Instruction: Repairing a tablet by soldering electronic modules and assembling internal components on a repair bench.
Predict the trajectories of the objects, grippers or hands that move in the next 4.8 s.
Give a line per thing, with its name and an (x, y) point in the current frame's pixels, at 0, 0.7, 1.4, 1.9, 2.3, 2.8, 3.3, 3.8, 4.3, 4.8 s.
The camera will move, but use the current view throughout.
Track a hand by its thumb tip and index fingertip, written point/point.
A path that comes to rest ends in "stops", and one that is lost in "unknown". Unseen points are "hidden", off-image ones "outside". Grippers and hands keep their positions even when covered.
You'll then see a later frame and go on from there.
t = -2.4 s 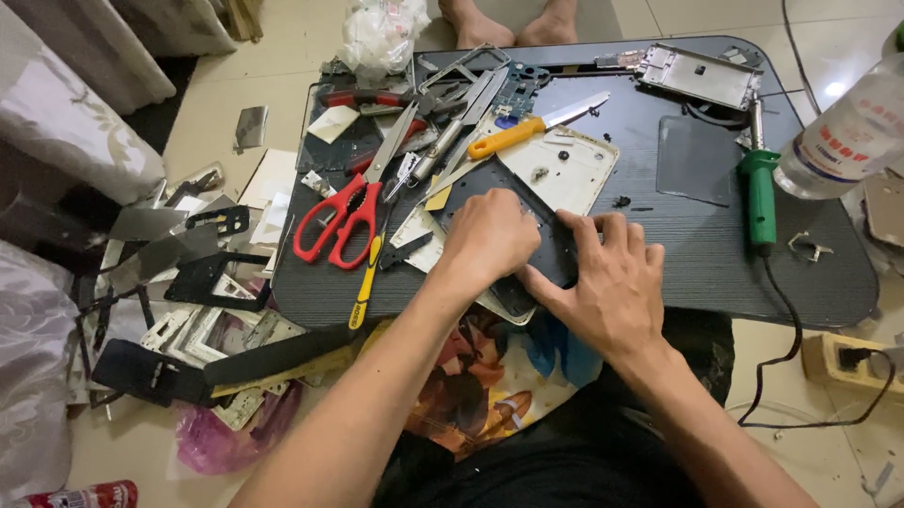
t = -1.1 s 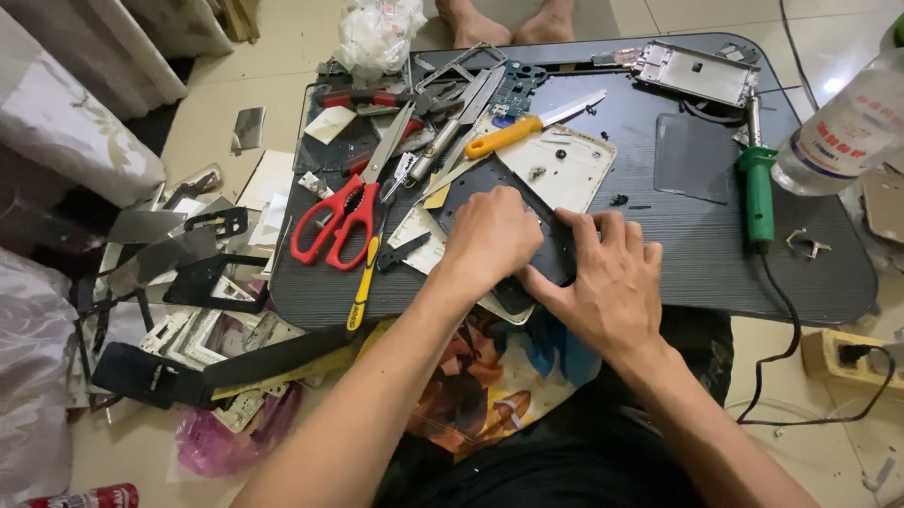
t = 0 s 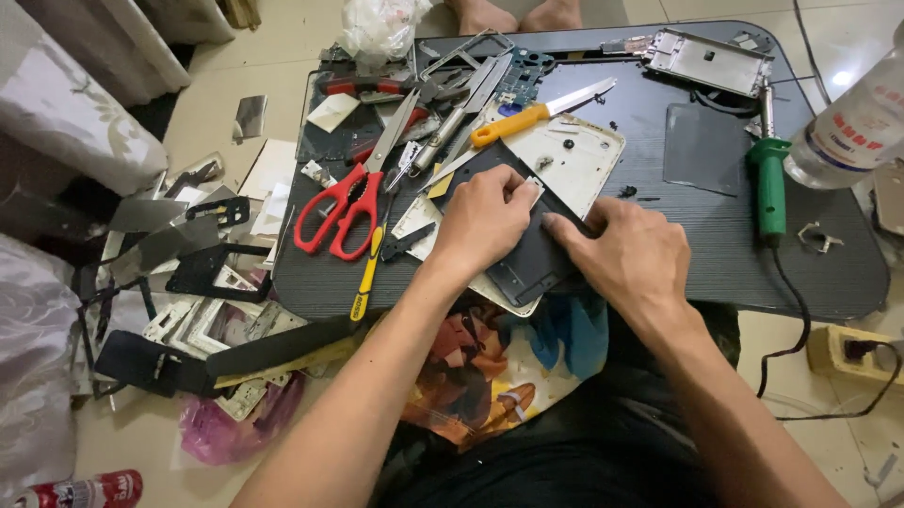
small razor blade: (534, 189) (537, 212) (542, 214) (546, 220) (556, 224) stops
left hand: (527, 188)/(525, 198) (532, 209)/(525, 226) (540, 216)/(530, 228) (538, 215)/(533, 229) (545, 219)/(534, 241) (556, 228)/(541, 244) (559, 229)/(546, 242) (558, 236)/(548, 238) (546, 230)/(533, 248) (559, 250)/(563, 230)
right hand: (556, 220)/(592, 244) (570, 250)/(582, 225) (569, 244)/(579, 224) (555, 262)/(579, 226) (555, 264)/(582, 219) (559, 264)/(586, 219) (558, 264)/(587, 217) (556, 264)/(585, 219) (548, 267)/(575, 222) (555, 266)/(583, 222)

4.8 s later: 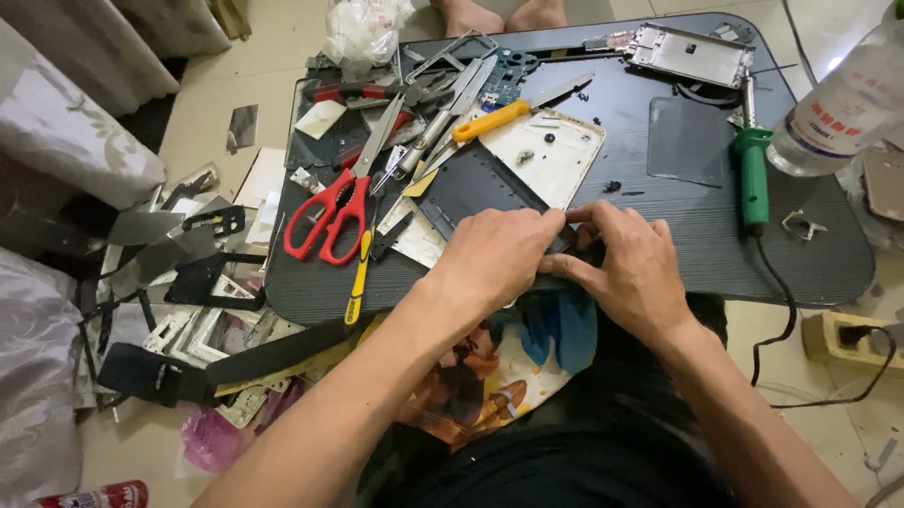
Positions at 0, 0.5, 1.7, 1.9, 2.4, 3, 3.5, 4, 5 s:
black plastic device back cover: (492, 214) (492, 213) (495, 213) (494, 213) (510, 212) (525, 192) (553, 188) (539, 185) (483, 200)
small razor blade: (539, 222) (539, 219) (526, 209) (527, 207) (485, 170) (486, 187) (447, 182) (474, 204) (489, 212)
left hand: (543, 246)/(546, 226) (531, 221)/(523, 236) (527, 221)/(520, 224) (525, 220)/(520, 223) (485, 176)/(495, 194) (487, 196)/(488, 208) (453, 192)/(458, 187) (469, 215)/(473, 225) (472, 217)/(479, 239)
right hand: (539, 262)/(567, 218) (538, 262)/(566, 216) (560, 219)/(571, 226) (560, 218)/(574, 228) (590, 193)/(582, 218) (563, 231)/(567, 205) (617, 190)/(614, 194) (577, 194)/(594, 175) (569, 190)/(560, 168)

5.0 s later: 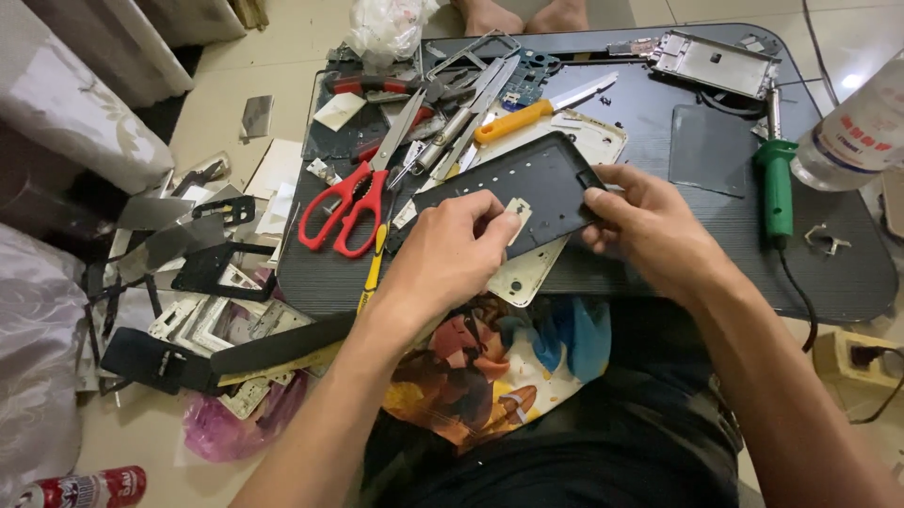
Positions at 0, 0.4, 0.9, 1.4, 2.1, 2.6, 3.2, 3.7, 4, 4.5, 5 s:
black plastic device back cover: (506, 202) (502, 211) (496, 220) stops
small razor blade: (517, 214) (514, 219) (524, 231) (524, 226) (523, 222) (527, 229) (529, 230) (534, 225) (535, 230) (527, 218) (519, 205)
left hand: (501, 219)/(504, 241) (507, 225)/(508, 236) (519, 227)/(504, 246) (520, 220)/(505, 244) (518, 219)/(507, 242) (517, 222)/(505, 250) (524, 228)/(506, 249) (533, 224)/(515, 241) (532, 225)/(514, 245) (533, 224)/(516, 241) (525, 233)/(523, 244)
right hand: (595, 196)/(585, 173) (545, 245)/(572, 171) (534, 257)/(568, 185) stops

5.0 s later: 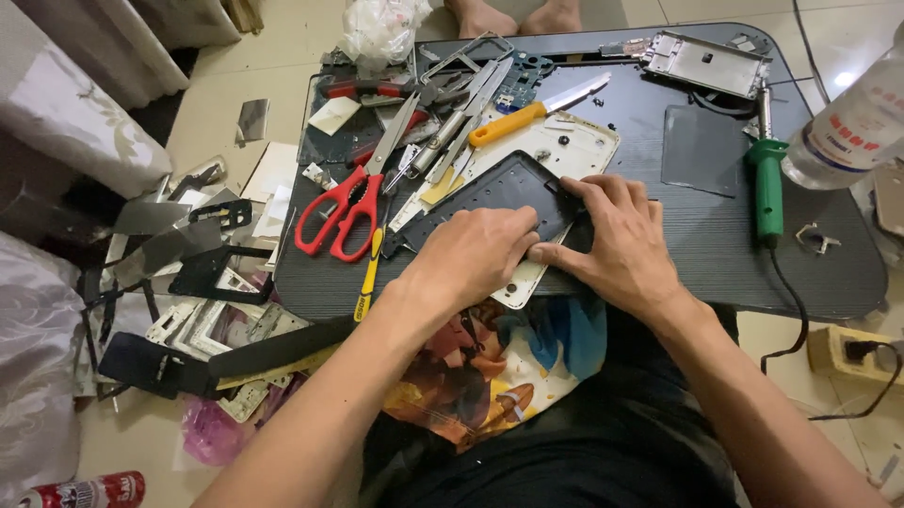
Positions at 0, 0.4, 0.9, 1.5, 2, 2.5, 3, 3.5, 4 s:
small razor blade: (514, 202) (507, 190) (509, 201) (506, 198) (508, 201) (511, 208) (520, 221) (521, 223) (527, 218)
left hand: (520, 230)/(518, 241) (505, 198)/(508, 212) (504, 207)/(503, 211) (497, 202)/(498, 209) (498, 202)/(497, 207) (502, 206)/(502, 214) (513, 216)/(504, 227) (511, 219)/(498, 235) (515, 220)/(503, 229)
right hand: (529, 252)/(565, 180) (529, 251)/(553, 181) (532, 251)/(536, 233) (530, 222)/(542, 227) (538, 223)/(546, 226) (587, 190)/(582, 203) (518, 261)/(563, 180) (517, 263)/(564, 183) (525, 261)/(569, 182)

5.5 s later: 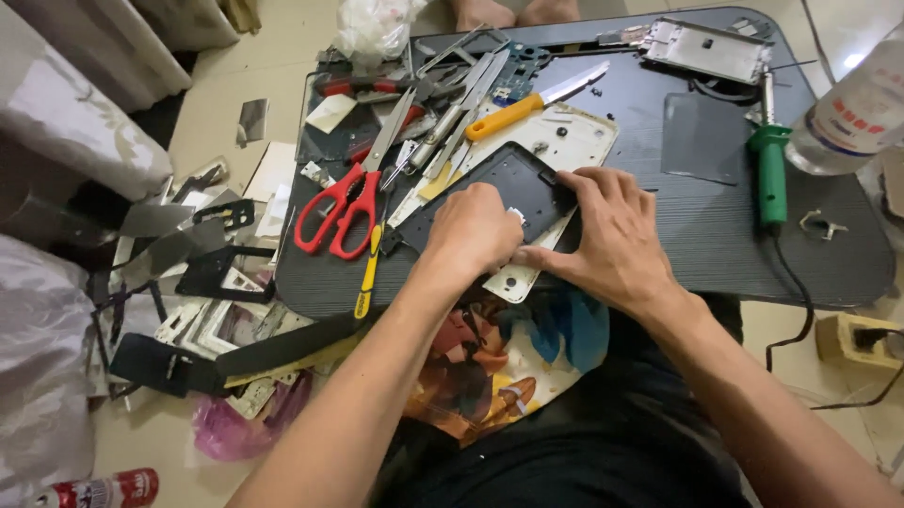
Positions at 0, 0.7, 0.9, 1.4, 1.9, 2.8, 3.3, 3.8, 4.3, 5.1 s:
small razor blade: (516, 216) (518, 214) (520, 215) (513, 198) (509, 195) (492, 187) (497, 193) (537, 191) (545, 199) hidden
left hand: (506, 219)/(492, 227) (510, 217)/(494, 224) (513, 217)/(496, 229) (514, 199)/(507, 217) (508, 196)/(506, 210) (490, 189)/(495, 203) (497, 194)/(498, 205) (530, 191)/(519, 204) (542, 198)/(522, 216) (533, 191)/(526, 202)
right hand: (515, 256)/(561, 176) (521, 253)/(564, 173) (519, 255)/(561, 176) (525, 247)/(532, 199) (527, 243)/(528, 216) (512, 256)/(520, 219) (522, 247)/(526, 217) (521, 247)/(567, 179) (522, 241)/(570, 182) (528, 241)/(570, 181)

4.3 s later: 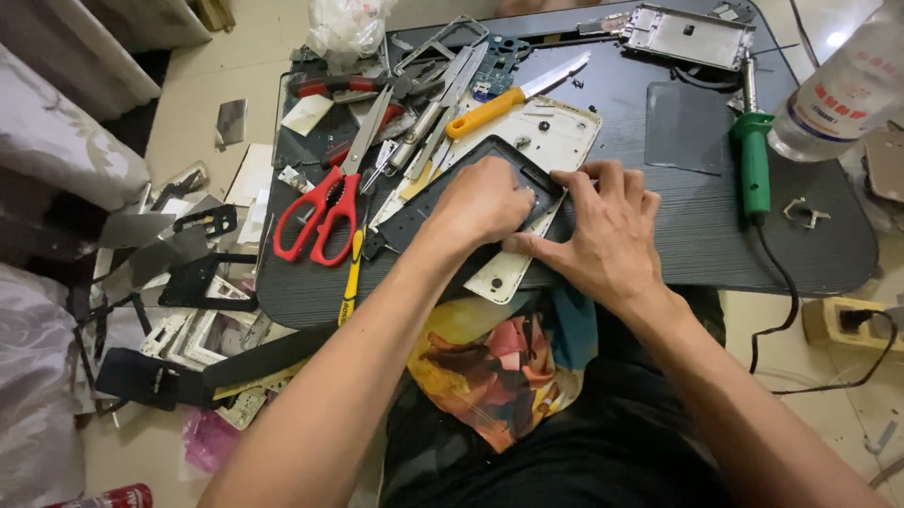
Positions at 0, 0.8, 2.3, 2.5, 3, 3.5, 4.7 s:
small razor blade: (530, 196) hidden (430, 189) (434, 204) (464, 214) (480, 219) (487, 216)
left hand: (527, 195)/(508, 214) (517, 188)/(511, 199) (426, 197)/(432, 207) (430, 210)/(437, 220) (457, 215)/(454, 231) (472, 218)/(465, 234) (480, 217)/(471, 234)
right hand: (507, 241)/(554, 178) (514, 240)/(554, 176) (543, 180)/(552, 166) (462, 242)/(510, 177) (464, 254)/(532, 172) stops

